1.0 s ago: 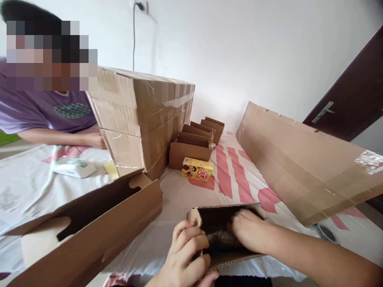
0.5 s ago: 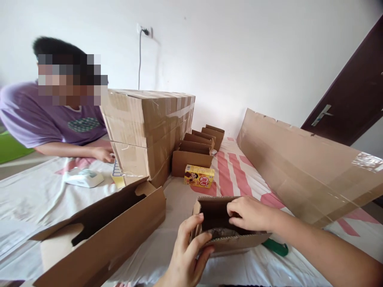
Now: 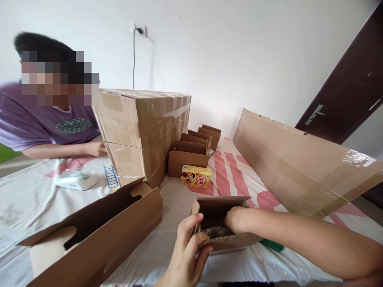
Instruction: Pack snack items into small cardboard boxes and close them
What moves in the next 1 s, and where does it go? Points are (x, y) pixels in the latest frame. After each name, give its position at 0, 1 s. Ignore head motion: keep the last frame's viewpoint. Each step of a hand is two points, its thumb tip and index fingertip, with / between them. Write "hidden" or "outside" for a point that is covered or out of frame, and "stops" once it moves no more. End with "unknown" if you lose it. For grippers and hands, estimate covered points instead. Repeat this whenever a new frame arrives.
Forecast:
small open cardboard box: (224, 226) (203, 186)
blue and yellow snack bag: (217, 232) (236, 156)
left hand: (203, 242)/(208, 240) (193, 177)/(188, 164)
right hand: (231, 231)/(232, 236) (252, 157)/(253, 163)

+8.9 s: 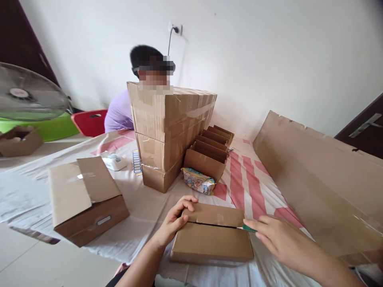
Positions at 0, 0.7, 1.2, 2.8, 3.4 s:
narrow taped cardboard box: (212, 234) (213, 234) (214, 238) (214, 239) (215, 241)
green utility knife: (250, 229) (272, 264) (277, 268) hidden hidden
left hand: (188, 217)/(192, 213) (185, 210)/(193, 205) (185, 213)/(192, 207) (185, 212)/(189, 202) (183, 238)/(198, 235)
right hand: (259, 232)/(242, 223) (269, 254)/(259, 241) (230, 235)/(227, 214) unknown

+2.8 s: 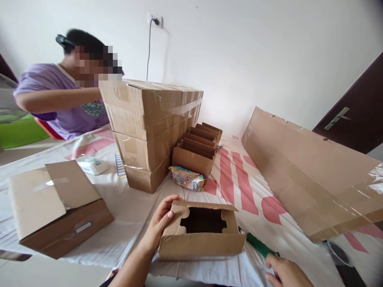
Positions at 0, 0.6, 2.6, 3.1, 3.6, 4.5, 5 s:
narrow taped cardboard box: (202, 231) (202, 233) (203, 237) (203, 236) (205, 231) (200, 197) (200, 197)
green and white snack carton: hidden hidden hidden hidden hidden (229, 166) (220, 158)
left hand: (172, 209)/(177, 199) (170, 234)/(186, 229) (181, 271)/(178, 224) (181, 268)/(179, 221) (179, 261)/(178, 213) (193, 167)/(190, 153) (212, 165)/(214, 150)

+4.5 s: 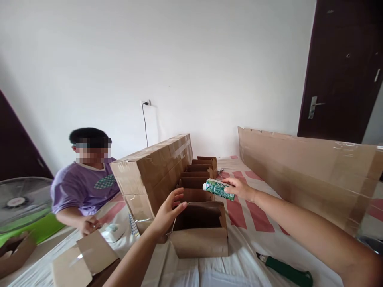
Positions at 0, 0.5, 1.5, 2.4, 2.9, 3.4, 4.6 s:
narrow taped cardboard box: (199, 230) (199, 230) (199, 230) (194, 218) (198, 208) (198, 209) (191, 197)
green and white snack carton: (219, 190) (212, 185) (211, 264) (212, 252) (214, 235) (206, 234) (197, 218)
left hand: (186, 202)/(184, 190) (207, 194)/(205, 180) (197, 284)/(200, 253) (198, 264)/(191, 233) (205, 243)/(198, 220) (211, 245)/(218, 237) (199, 224)/(201, 217)
right hand: (223, 190)/(220, 183) (218, 193)/(215, 180) (226, 278)/(219, 245) (228, 277)/(222, 241) (230, 272)/(225, 238) (219, 277)/(218, 248) (224, 283)/(216, 258)

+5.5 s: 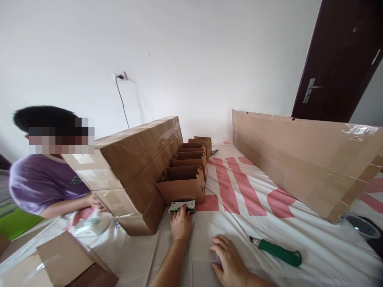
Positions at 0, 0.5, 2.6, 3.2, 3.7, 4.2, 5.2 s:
wide taped cardboard box: (57, 265) (57, 265) hidden hidden (205, 276) (201, 279) outside
green utility knife: (277, 251) (277, 251) (277, 251) (277, 251) (277, 251) (263, 243) (191, 267)
left hand: (186, 211)/(186, 206) (194, 232)/(193, 217) unknown
right hand: (216, 267)/(209, 253) (210, 275)/(205, 247) outside/(207, 269) outside/(215, 250) (248, 249)/(244, 228) (268, 244)/(260, 234) (202, 265)/(187, 254)

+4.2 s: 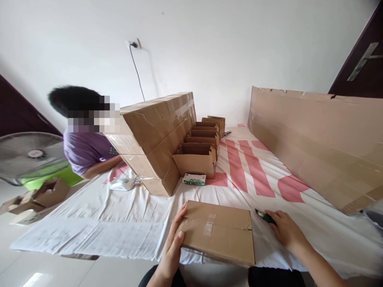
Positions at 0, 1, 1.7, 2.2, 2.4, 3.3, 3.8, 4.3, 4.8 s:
green utility knife: (267, 218) (207, 220) (235, 225) (227, 224) (222, 222) (267, 220) (264, 222) (256, 230) (241, 246)
right hand: (271, 221)/(265, 212) (211, 224)/(199, 214) (248, 232)/(224, 219) (246, 229)/(218, 217) (237, 226)/(214, 216) (274, 220)/(257, 215) (268, 223)/(259, 214) unknown

